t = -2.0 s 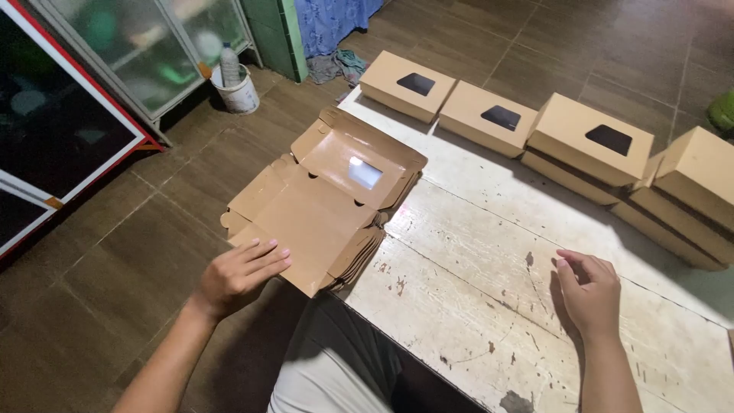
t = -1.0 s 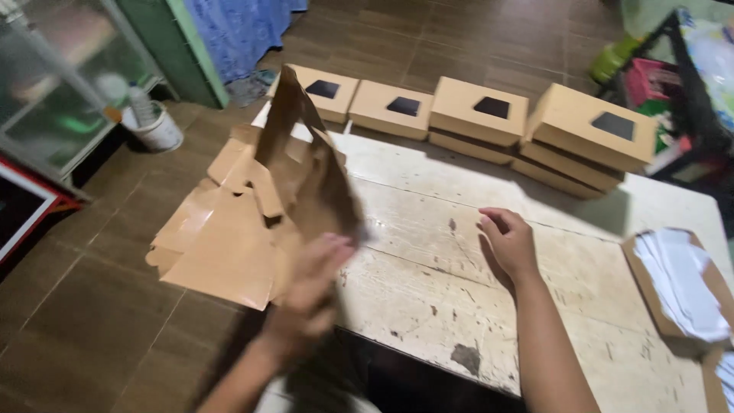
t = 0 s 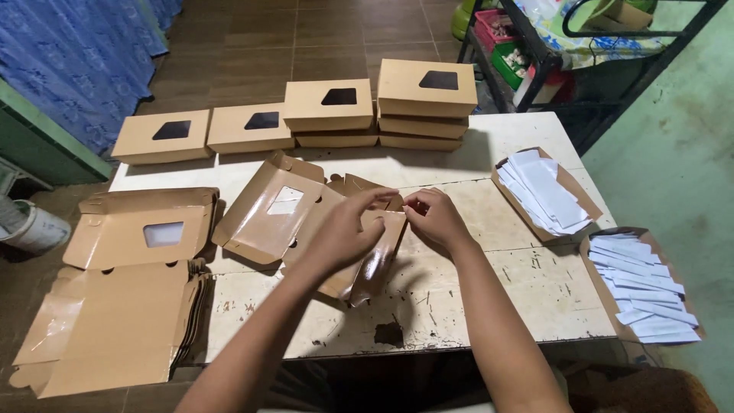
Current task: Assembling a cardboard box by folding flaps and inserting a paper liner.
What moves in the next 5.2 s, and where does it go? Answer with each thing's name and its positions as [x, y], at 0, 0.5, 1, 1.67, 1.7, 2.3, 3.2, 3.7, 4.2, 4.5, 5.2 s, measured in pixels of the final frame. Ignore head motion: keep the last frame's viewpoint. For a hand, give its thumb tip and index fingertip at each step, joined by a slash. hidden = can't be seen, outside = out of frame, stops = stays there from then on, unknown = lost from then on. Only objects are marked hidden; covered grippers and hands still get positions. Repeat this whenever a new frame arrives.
brown cardboard box blank with window: [318, 227] [329, 229] [329, 228] [332, 229] [333, 230] [348, 233] [347, 236] [364, 240] [370, 243] [371, 245] [372, 257]
left hand: [382, 224]/[396, 192] [384, 239]/[383, 207] [380, 219]/[385, 206] [371, 218]/[387, 209] [368, 217]/[388, 209] [359, 216]/[359, 197] [342, 211]/[357, 196] [360, 214]/[348, 185] [365, 216]/[352, 190] [364, 217]/[352, 189] [369, 232]/[365, 199]
right hand: [404, 209]/[401, 208] [410, 196]/[407, 191] [400, 211]/[411, 220] [414, 204]/[410, 184] [416, 204]/[412, 180] [419, 203]/[411, 188] [395, 213]/[389, 200] [426, 206]/[420, 189] [399, 218]/[391, 208] [387, 227]/[387, 220] [404, 211]/[401, 195]

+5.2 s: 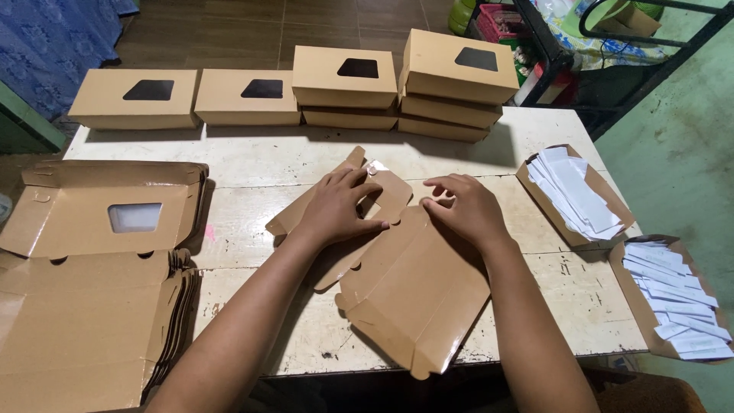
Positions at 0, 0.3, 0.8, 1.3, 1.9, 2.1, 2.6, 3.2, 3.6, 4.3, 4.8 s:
brown cardboard box blank with window: [388, 255] [385, 259] [383, 265] [382, 280] [386, 278] stops
left hand: [388, 226]/[381, 189] [378, 222]/[378, 199] [366, 216]/[374, 197] [364, 217]/[371, 214] [365, 207]/[368, 198] [366, 215]/[371, 202] [366, 220]/[383, 210] [372, 223]/[386, 216] [373, 217]/[383, 214] [359, 192]/[359, 152] [360, 199]/[372, 166]
right hand: [426, 205]/[424, 186] [426, 216]/[422, 188] [426, 226]/[404, 205] [397, 238]/[395, 230] [430, 219]/[413, 185] [426, 205]/[423, 194] [420, 209]/[415, 187] [422, 211]/[415, 189] [435, 194]/[435, 180] [438, 190]/[439, 179] [429, 195]/[434, 172]

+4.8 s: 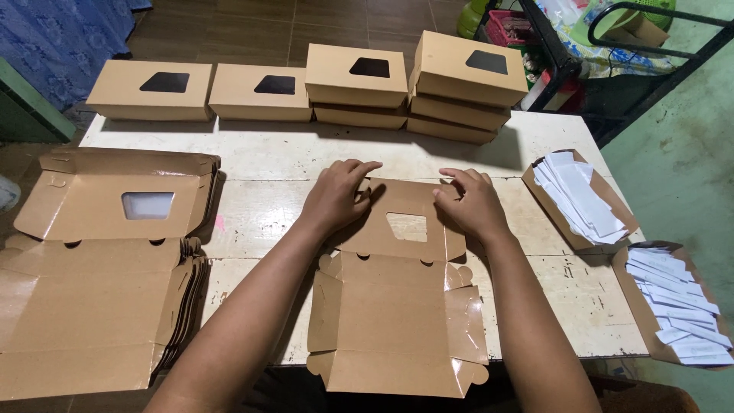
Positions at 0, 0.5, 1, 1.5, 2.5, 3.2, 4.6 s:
brown cardboard box blank with window: [392, 279] [387, 277] [383, 273] [383, 272] [391, 264] [382, 251] [395, 235]
left hand: [367, 195]/[380, 163] [352, 185]/[361, 175] [354, 195]/[359, 198] [349, 187]/[361, 163] [366, 212]/[383, 180] [335, 200]/[345, 168] [353, 191]/[354, 156]
right hand: [435, 194]/[441, 172] [435, 205]/[432, 187] [422, 219]/[426, 215] [432, 194]/[431, 187] [431, 201]/[430, 193] [398, 251]/[399, 212] [386, 248]/[396, 202]

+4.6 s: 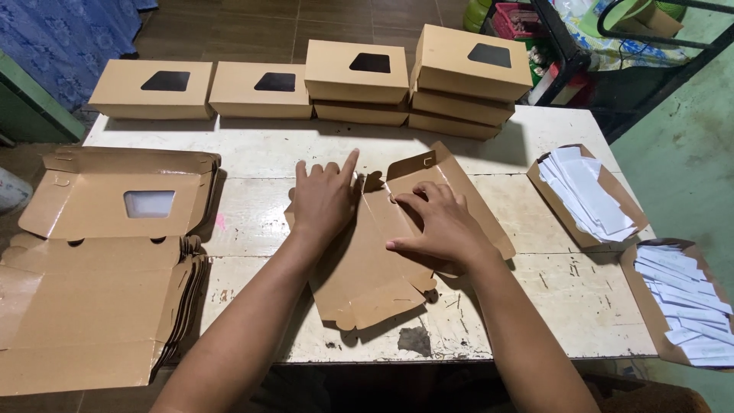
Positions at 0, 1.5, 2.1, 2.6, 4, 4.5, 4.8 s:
brown cardboard box blank with window: [396, 233] [409, 224] [412, 218] [408, 221] [415, 217] [414, 207] [413, 207]
left hand: [354, 189]/[354, 154] [343, 178]/[332, 143] [344, 196]/[343, 177] [334, 167]/[329, 136] [343, 179]/[324, 120] [330, 178]/[310, 117] [336, 185]/[317, 121]
right hand: [386, 247]/[397, 200] [401, 246]/[398, 199] [403, 231]/[413, 190] [394, 259]/[401, 203] [386, 311]/[365, 221] [390, 240]/[388, 226] [388, 238]/[386, 218]

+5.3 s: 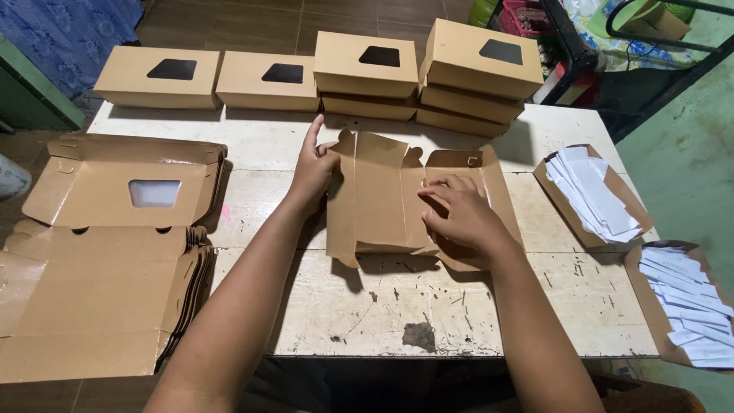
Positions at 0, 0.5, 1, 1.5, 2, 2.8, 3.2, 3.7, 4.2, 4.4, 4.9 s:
brown cardboard box blank with window: [415, 201] [437, 196] [436, 196] [442, 205] [415, 202] [464, 189] [440, 207] [386, 266] [404, 261] [393, 235] [410, 224]
left hand: [333, 167]/[314, 118] [389, 179]/[390, 141] [410, 219]/[403, 150] [420, 224]/[420, 191] [368, 152]/[364, 131] [432, 240]/[441, 187] [383, 172]/[386, 133] [300, 118]/[307, 107] [356, 183]/[365, 166] [326, 172]/[335, 151] [349, 185]/[345, 183]
right hand: [425, 217]/[421, 195] [424, 231]/[420, 205] [426, 253]/[430, 185] [427, 243]/[424, 183] [410, 238]/[397, 193] [422, 229]/[397, 196] [410, 239]/[386, 215] [411, 260]/[391, 271] [414, 252]/[402, 240] [428, 233]/[424, 214] [422, 235]/[420, 203]

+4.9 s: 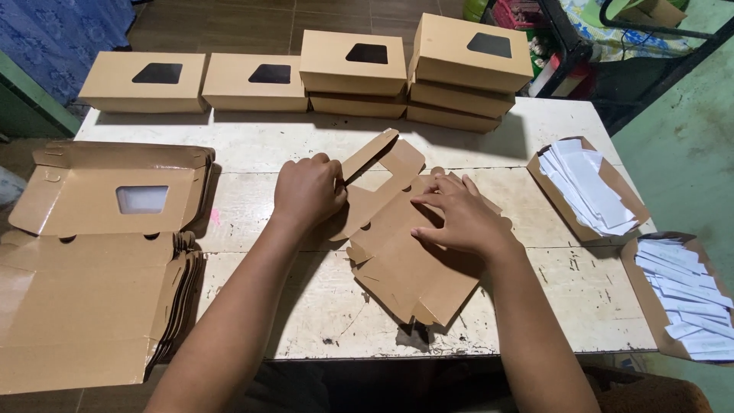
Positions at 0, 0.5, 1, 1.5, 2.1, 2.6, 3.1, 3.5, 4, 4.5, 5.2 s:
brown cardboard box blank with window: [401, 224] [374, 228] [361, 219] [332, 212] [331, 215] [335, 213] [335, 203] [333, 204] [332, 204] [318, 199] [320, 200]
left hand: [339, 185]/[335, 184] [422, 237]/[436, 184] [392, 234]/[402, 187] [378, 214]/[381, 160] [384, 191]/[388, 175] [396, 195]/[395, 185] [404, 197]/[402, 197] [404, 192]/[403, 189] [402, 192]/[407, 182] [388, 180]/[393, 171] [389, 179]/[392, 169]
right hand: [413, 235]/[411, 202] [419, 238]/[405, 205] [449, 189]/[450, 176] [421, 193]/[412, 182] [410, 191]/[406, 185] [427, 184]/[420, 192] [415, 198]/[429, 207] [415, 187]/[419, 197] [409, 186]/[409, 190] [411, 192]/[402, 181] [419, 187]/[413, 166]

